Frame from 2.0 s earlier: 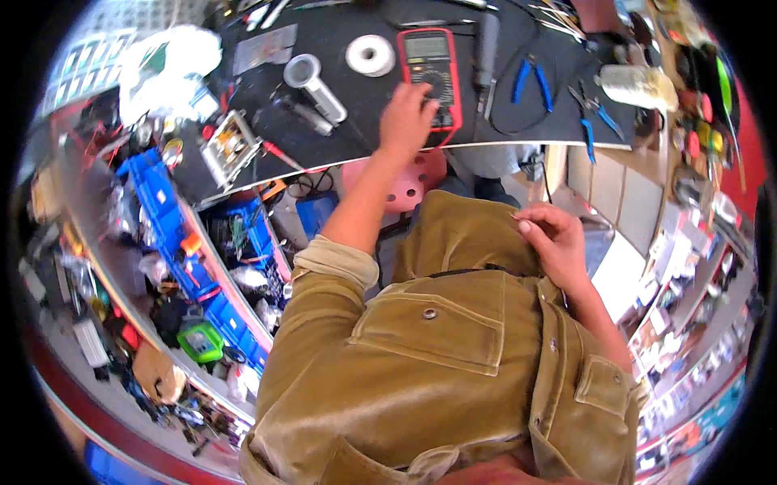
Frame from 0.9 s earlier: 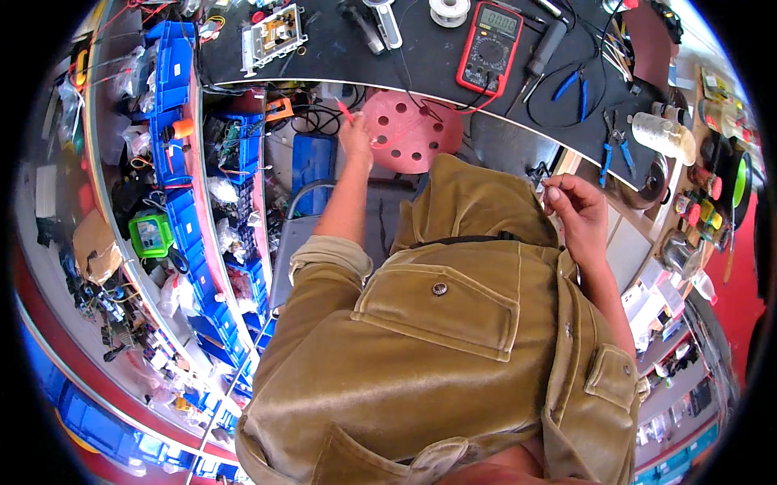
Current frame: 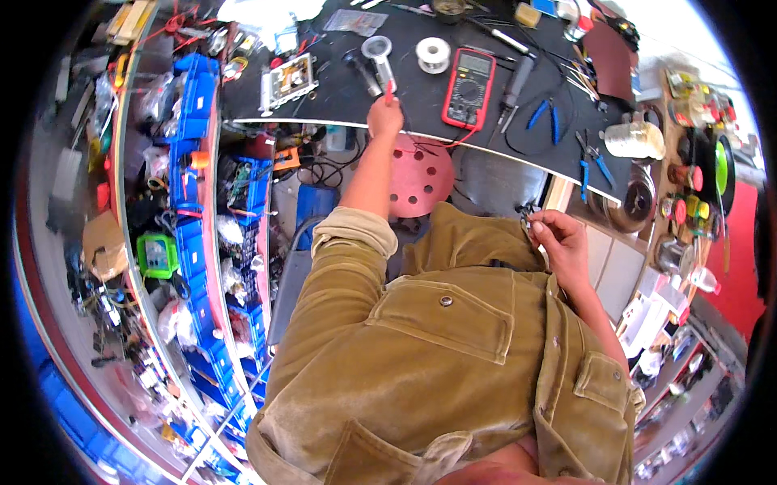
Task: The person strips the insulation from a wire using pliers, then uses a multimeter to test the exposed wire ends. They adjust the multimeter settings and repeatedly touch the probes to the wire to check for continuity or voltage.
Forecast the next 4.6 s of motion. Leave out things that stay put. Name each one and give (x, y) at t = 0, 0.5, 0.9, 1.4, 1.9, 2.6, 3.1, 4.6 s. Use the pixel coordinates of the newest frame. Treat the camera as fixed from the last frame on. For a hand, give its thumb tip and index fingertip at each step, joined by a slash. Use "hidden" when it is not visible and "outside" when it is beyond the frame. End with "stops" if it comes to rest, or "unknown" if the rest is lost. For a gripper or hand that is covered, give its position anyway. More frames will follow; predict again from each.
red multimeter probe: (388, 95) (506, 190) (488, 149) (508, 144) (529, 152) (530, 157) (532, 155) (524, 131)
black multimeter probe: hidden (507, 158) (532, 159) (517, 170) (538, 160) (540, 169) (541, 169) (547, 170)
left hand: (395, 99)/(392, 102) (502, 198)/(510, 190) (487, 161)/(484, 161) (497, 155)/(478, 168) (517, 180)/(513, 178) (468, 97)/(469, 90) (468, 96)/(470, 88) (506, 154)/(503, 155)
right hand: (534, 224)/(529, 221) (546, 157)/(534, 152) (529, 169)/(518, 165) (516, 182)/(510, 176) (524, 165)/(517, 168) (524, 172)/(521, 182) (525, 172)/(521, 180) (534, 171)/(527, 177)

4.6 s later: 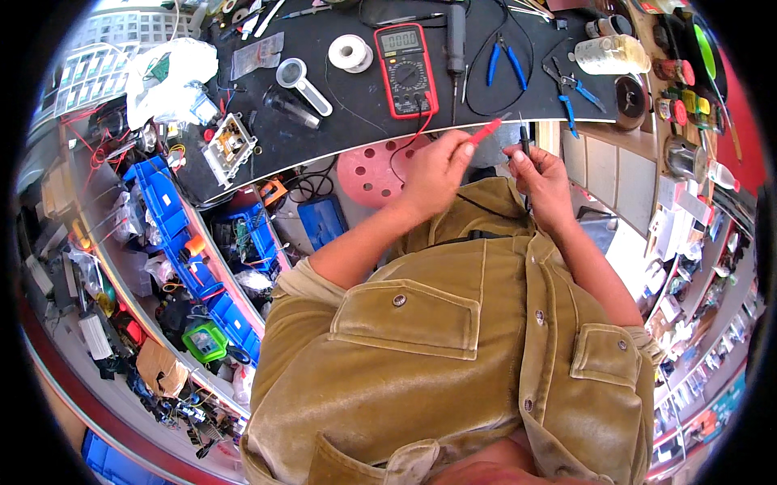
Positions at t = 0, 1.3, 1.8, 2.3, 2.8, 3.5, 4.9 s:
red multimeter probe: (482, 133) (503, 172) (508, 163) (483, 145) (475, 141) (508, 172) (518, 181)
black multimeter probe: (524, 145) (523, 151) (527, 147) (521, 155) (520, 154) (520, 152) (536, 161)
left hand: (473, 149)/(470, 147) (402, 79)/(404, 72) (496, 172)/(499, 177) (471, 153)/(467, 155) (462, 149)/(463, 150) (397, 72)/(412, 70) (402, 60)/(395, 55)
right hand: (510, 154)/(505, 161) (506, 164)/(506, 175) (511, 158)/(507, 168) (508, 165)/(506, 175) (507, 165)/(505, 173) (511, 161)/(506, 171) (523, 170)/(516, 176)

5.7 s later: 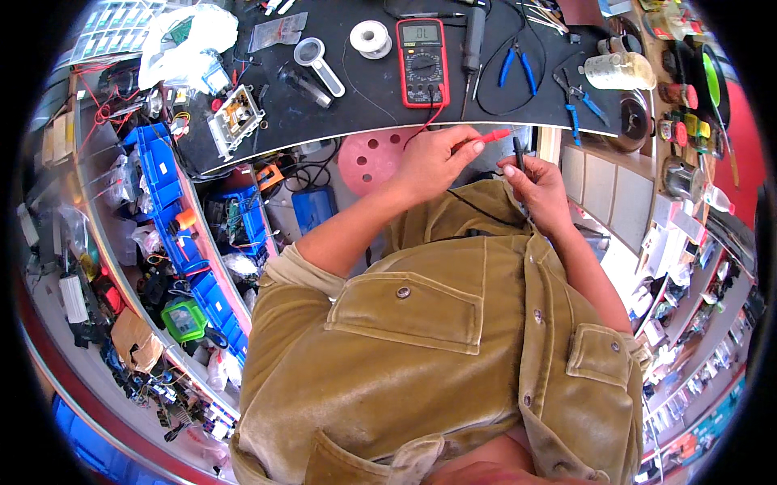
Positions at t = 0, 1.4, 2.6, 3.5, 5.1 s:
red multimeter probe: (489, 137) (482, 124) (578, 161) (598, 144) (513, 112)
black multimeter probe: (518, 153) (528, 132) (604, 154) hidden hidden
black power cord with plug: hidden hidden (615, 207) (629, 226) hidden
left hand: (479, 148)/(475, 145) (498, 150)/(490, 126) (575, 176)/(581, 161) (617, 157)/(602, 164) (526, 115)/(532, 117)
right hand: (503, 168)/(500, 171) (511, 146)/(504, 142) (626, 155)/(597, 115) (651, 148)/(638, 133) unknown

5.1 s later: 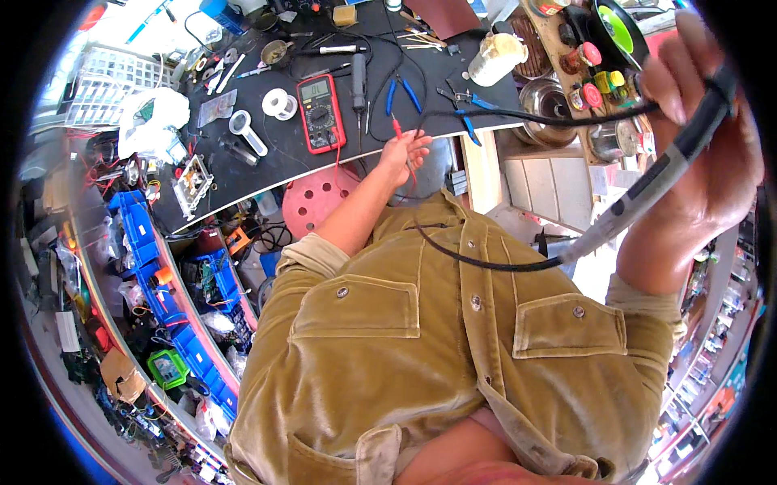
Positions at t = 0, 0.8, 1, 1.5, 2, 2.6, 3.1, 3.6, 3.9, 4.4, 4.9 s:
red multimeter probe: (399, 133) (435, 139) (413, 141) (414, 97) (402, 85) (426, 113) (427, 122) (428, 90) (397, 102) (372, 164) (387, 159)
black multimeter probe: (680, 152) (464, 137) (465, 143) (445, 164) (448, 169) (446, 194) (446, 199) (450, 191) (451, 179) (407, 124) (413, 115)
black power cord with plug: hidden (460, 91) (473, 80) (438, 108) (437, 104) (417, 134) (414, 141) (423, 135) (432, 118) (441, 78) (441, 73)
left hand: (411, 132)/(420, 133) (454, 143)/(464, 142) (433, 148)/(439, 132) (415, 102)/(406, 85) (404, 87)/(400, 73) (408, 107)/(417, 103) (413, 123)/(424, 114) (424, 124)/(440, 91) (425, 154)/(434, 97) (406, 150)/(400, 139) (418, 143)/(411, 133)

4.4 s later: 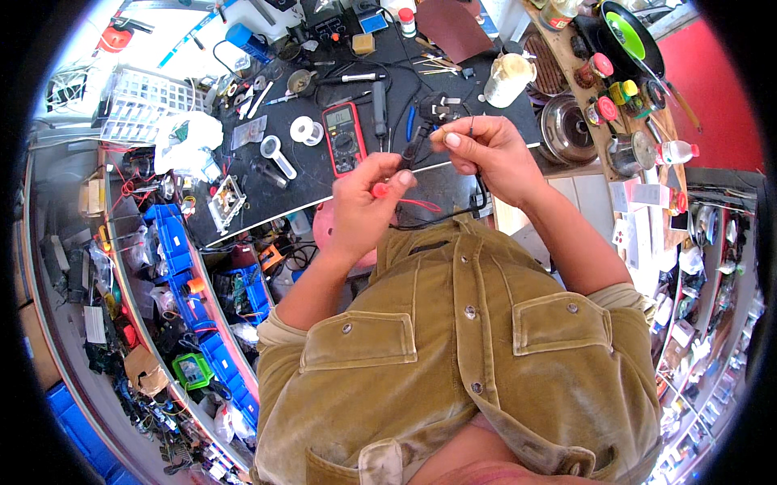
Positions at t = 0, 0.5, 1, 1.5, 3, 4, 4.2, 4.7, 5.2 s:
red multimeter probe: (380, 190) (394, 186) (377, 185) (389, 198) (405, 193) (404, 155) (404, 152) (400, 159) (389, 163)
black multimeter probe: (410, 153) (416, 144) (402, 156) (417, 166) (430, 162) (441, 215) (441, 216) (440, 222) (438, 228)
black power cord with plug: (436, 109) (434, 105) (461, 106) (464, 108) (458, 113) (425, 149) (424, 152) (418, 160) (412, 167)
left hand: (410, 178)/(406, 167) (421, 170)/(416, 161) (407, 174)/(403, 160) (415, 185)/(409, 171) (428, 176)/(422, 140) (399, 156)/(417, 121) (395, 154)/(420, 132) (389, 160)/(417, 138) (377, 161)/(405, 136)
right hand: (445, 139)/(430, 145) (453, 148)/(448, 152) (451, 144)/(445, 149) (441, 151)/(436, 146) (438, 147)/(433, 147) (431, 198)/(433, 197) (431, 201)/(434, 201) (430, 210)/(428, 205) (434, 215)/(428, 209)

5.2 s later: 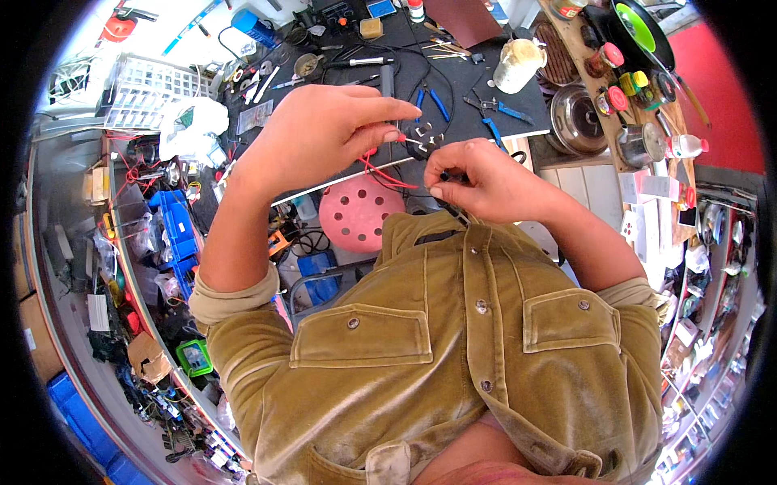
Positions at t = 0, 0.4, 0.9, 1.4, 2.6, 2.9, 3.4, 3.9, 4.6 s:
red multimeter probe: (398, 137) (404, 139) (405, 137) (405, 137) (403, 129) hidden hidden hidden (436, 154)
black multimeter probe: (448, 206) (449, 206) (450, 204) (450, 204) (448, 212) (446, 214) (448, 215) (448, 214) (453, 131)
left hand: (386, 134)/(415, 110) (396, 136)/(421, 118) (399, 135)/(422, 117) (395, 135)/(421, 117) (397, 127)/(421, 102) (404, 136)/(429, 113) (404, 137)/(434, 116) (406, 136)/(436, 115) (458, 162)/(437, 135)
right hand: (443, 193)/(437, 187) (442, 191)/(435, 185) (442, 188)/(437, 185) (442, 189)/(437, 185) (437, 197)/(434, 190) (434, 199)/(431, 193) (435, 200)/(432, 195) (436, 199)/(433, 194) (451, 113)/(451, 119)

